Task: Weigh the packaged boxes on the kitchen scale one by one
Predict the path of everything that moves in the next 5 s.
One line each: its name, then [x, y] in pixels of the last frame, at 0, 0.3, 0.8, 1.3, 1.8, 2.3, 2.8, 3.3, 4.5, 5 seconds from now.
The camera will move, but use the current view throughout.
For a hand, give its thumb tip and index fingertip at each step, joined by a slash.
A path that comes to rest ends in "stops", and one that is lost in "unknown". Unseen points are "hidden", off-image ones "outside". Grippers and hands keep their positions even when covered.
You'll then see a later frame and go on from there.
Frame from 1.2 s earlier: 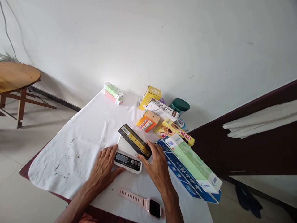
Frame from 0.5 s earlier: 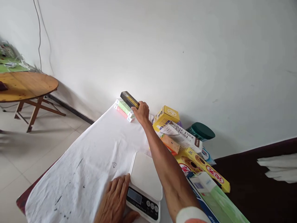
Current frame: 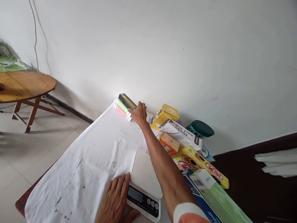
long light green and white box: [218, 199] [218, 199] [212, 198] [177, 189] [151, 175] [149, 169] [114, 116] [115, 114] [118, 117] [118, 117]
blue toothpaste box: [200, 201] [200, 201] [200, 201] [200, 201] [200, 201] [200, 201] [200, 201] [200, 201] [211, 220] [153, 178]
left hand: [136, 209]/[129, 174] [134, 204]/[131, 176] [135, 205]/[133, 179] [135, 206]/[133, 178] [135, 206]/[132, 177] [135, 206]/[132, 177] [133, 204]/[129, 174] [128, 201]/[128, 175] [135, 203]/[133, 177] [133, 202]/[132, 176]
right hand: [129, 110]/[135, 104] [148, 154]/[152, 141] outside/[249, 217] outside/[210, 208] [161, 195]/[174, 177] [160, 185]/[163, 171] [119, 124]/[121, 118] [120, 122]/[122, 115] outside [165, 194]/[173, 178]

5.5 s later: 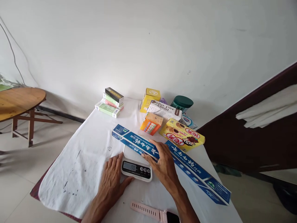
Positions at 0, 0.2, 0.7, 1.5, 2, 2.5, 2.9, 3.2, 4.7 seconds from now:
blue toothpaste box: [136, 142] [117, 120] [107, 102] [107, 106] stops
blue toothpaste box: [199, 173] [199, 173] [199, 173] [186, 162] [174, 160] [135, 148] [137, 150] [123, 113] [108, 100]
left hand: [130, 174]/[124, 153] [129, 175]/[123, 153] [130, 177]/[122, 152] [130, 173]/[124, 153] [130, 174]/[124, 154] [131, 175]/[124, 155] [131, 176]/[124, 154] [130, 176]/[124, 154] [135, 178]/[123, 152]
right hand: [144, 151]/[147, 140] [125, 127]/[128, 119] [112, 106]/[115, 103] [193, 168]/[202, 158] [180, 171]/[184, 161] [143, 158]/[146, 143] [148, 160]/[149, 147] [130, 122]/[135, 114] [114, 110]/[118, 101]

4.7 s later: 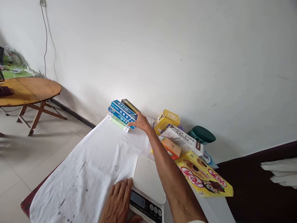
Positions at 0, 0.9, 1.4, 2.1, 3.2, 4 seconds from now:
small orange box: [170, 149] [170, 149] [170, 149] [162, 152] [160, 176] [112, 130]
left hand: [141, 217]/[132, 178] [136, 209]/[132, 181] [134, 209]/[133, 182] [136, 212]/[134, 184] [138, 212]/[136, 182] [135, 212]/[133, 180]
right hand: [129, 124]/[134, 115] [130, 126]/[136, 117] [154, 136]/[162, 130] [161, 154]/[168, 147] [166, 184]/[175, 161] [110, 134]/[117, 125]

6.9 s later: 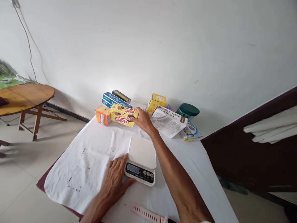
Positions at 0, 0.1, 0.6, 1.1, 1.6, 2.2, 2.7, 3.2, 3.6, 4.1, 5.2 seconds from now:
white Super Meal box: [169, 121] [169, 121] [169, 121] [166, 120] [167, 123] [182, 142] [161, 146] [132, 131] [99, 124] stops
blue and white soap box: [192, 130] [192, 130] [192, 130] [192, 130] [192, 130] [192, 130] [192, 130] [192, 130] [192, 130] [192, 130] [150, 149]
left hand: [132, 177]/[129, 156] [132, 177]/[129, 155] [131, 176]/[129, 155] [131, 176]/[130, 155] [131, 175]/[130, 155] [132, 175]/[133, 157] [132, 184]/[132, 161] [135, 196]/[131, 164] [134, 194]/[130, 163] [131, 188]/[131, 163] [132, 189]/[130, 163]
right hand: [130, 118]/[132, 113] [131, 118]/[134, 113] [129, 121]/[132, 115] [165, 121]/[176, 111] [167, 126]/[178, 120] [188, 149]/[202, 139] [167, 159]/[179, 137] [140, 146]/[149, 131] [103, 128]/[111, 116] [155, 123]/[164, 116] [148, 154]/[153, 144]

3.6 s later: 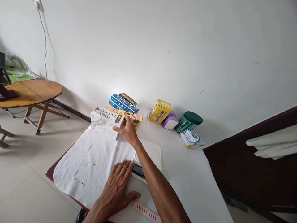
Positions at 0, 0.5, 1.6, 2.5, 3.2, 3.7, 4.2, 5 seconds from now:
blue and white soap box: [193, 138] [193, 138] [155, 151] [135, 128] [110, 111] stops
yellow and white soap box: [187, 142] [187, 142] [187, 142] [187, 142] [187, 142] [190, 139] [185, 152] [150, 158]
left hand: [137, 193]/[135, 162] [134, 186]/[135, 162] [135, 188]/[135, 162] [137, 192]/[134, 162] [135, 188]/[133, 161] [135, 184]/[135, 161] [135, 185]/[135, 161] [136, 186]/[136, 162]
right hand: [112, 127]/[120, 116] [161, 126]/[169, 121] [152, 155]/[157, 146] [134, 134]/[138, 124] [126, 122]/[134, 110] [185, 141]/[197, 140] [182, 152]/[187, 150] [151, 163]/[155, 150]

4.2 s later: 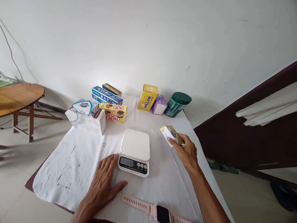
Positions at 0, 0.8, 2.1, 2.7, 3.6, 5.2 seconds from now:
yellow and white soap box: [172, 136] [136, 149] [117, 99] stops
green lidded jar: [178, 105] [178, 105] [178, 105] [177, 103] [143, 135] [82, 135]
left hand: [122, 179]/[119, 156] [122, 180]/[119, 156] [120, 177]/[118, 155] [121, 178]/[119, 155] [121, 181]/[118, 158] [113, 179]/[111, 162]
right hand: [168, 137]/[174, 133] [135, 155]/[138, 140] [143, 105]/[156, 101] [168, 101]/[186, 98] [136, 143]/[150, 127] [68, 149]/[91, 123]

